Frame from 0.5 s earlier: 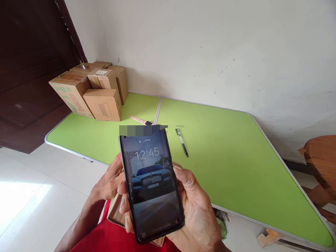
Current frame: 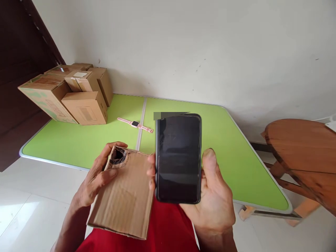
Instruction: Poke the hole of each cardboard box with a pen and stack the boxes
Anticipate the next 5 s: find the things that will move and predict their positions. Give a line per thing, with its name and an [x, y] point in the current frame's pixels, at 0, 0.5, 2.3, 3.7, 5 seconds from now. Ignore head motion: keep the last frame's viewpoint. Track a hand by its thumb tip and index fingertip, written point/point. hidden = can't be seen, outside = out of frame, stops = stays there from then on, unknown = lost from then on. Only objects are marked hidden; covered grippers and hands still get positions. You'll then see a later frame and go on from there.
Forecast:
black smartphone: [178, 158] [161, 152] stops
plain taped cardboard box: [124, 191] [125, 182] [232, 113] [229, 95] [229, 95]
left hand: [119, 168]/[125, 148] [115, 160]/[120, 144] [204, 96]/[205, 117] [173, 111]/[174, 122] unknown
right hand: [205, 143]/[161, 148] [161, 144]/[160, 152] [249, 121]/[225, 139] [175, 110]/[174, 115] [150, 133]/[147, 123]

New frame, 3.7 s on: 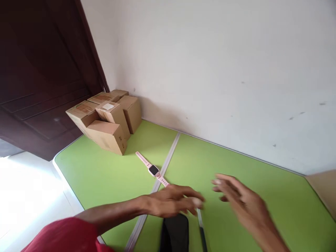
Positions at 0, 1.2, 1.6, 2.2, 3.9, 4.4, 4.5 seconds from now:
pen with black grip: [202, 228] [202, 228] [202, 228] [202, 228] [195, 212] outside outside
small cardboard box with black text: [108, 137] hidden outside outside hidden outside outside
right hand: [219, 180]/[216, 181] [153, 221]/[157, 193] outside/[152, 219] [171, 247]/[156, 221] [198, 228]/[198, 239] outside outside

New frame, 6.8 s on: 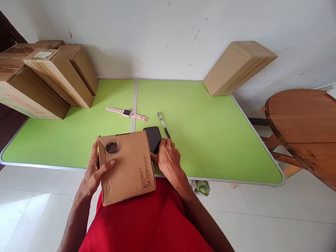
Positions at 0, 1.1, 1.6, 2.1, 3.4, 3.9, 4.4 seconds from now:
black smartphone: [153, 139] [131, 152] [132, 151] [139, 145] [152, 133] [156, 135] [160, 138]
small cardboard box with black text: [127, 167] hidden [144, 169] [140, 167] [132, 164] [157, 161] [246, 106]
right hand: [148, 150]/[159, 144] [141, 138]/[120, 148] [143, 140]/[121, 146] [152, 133]/[129, 144] [152, 138]/[155, 137] unknown

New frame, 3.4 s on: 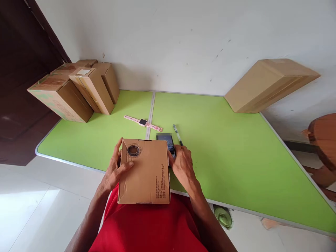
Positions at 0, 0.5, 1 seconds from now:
black smartphone: [166, 143] [170, 146] [175, 150]
small cardboard box with black text: [144, 172] [171, 173] [278, 127]
left hand: [132, 159]/[122, 139] [137, 132]/[148, 124] [263, 138]/[244, 116]

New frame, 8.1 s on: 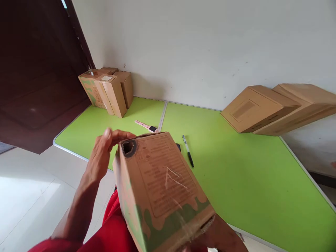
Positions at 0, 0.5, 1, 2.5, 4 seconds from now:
pen with black grip: [188, 151] [188, 151] [188, 151] [188, 151] [248, 147]
cardboard box with green print: hidden [110, 158] [166, 158] [167, 158] [187, 165]

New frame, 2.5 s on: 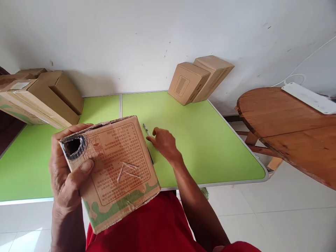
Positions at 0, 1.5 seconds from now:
pen with black grip: [147, 131] [154, 164]
cardboard box with green print: [111, 172] [129, 173]
left hand: [91, 158]/[82, 128] [124, 163]/[111, 131]
right hand: [149, 135]/[152, 136] [135, 156]/[125, 152]

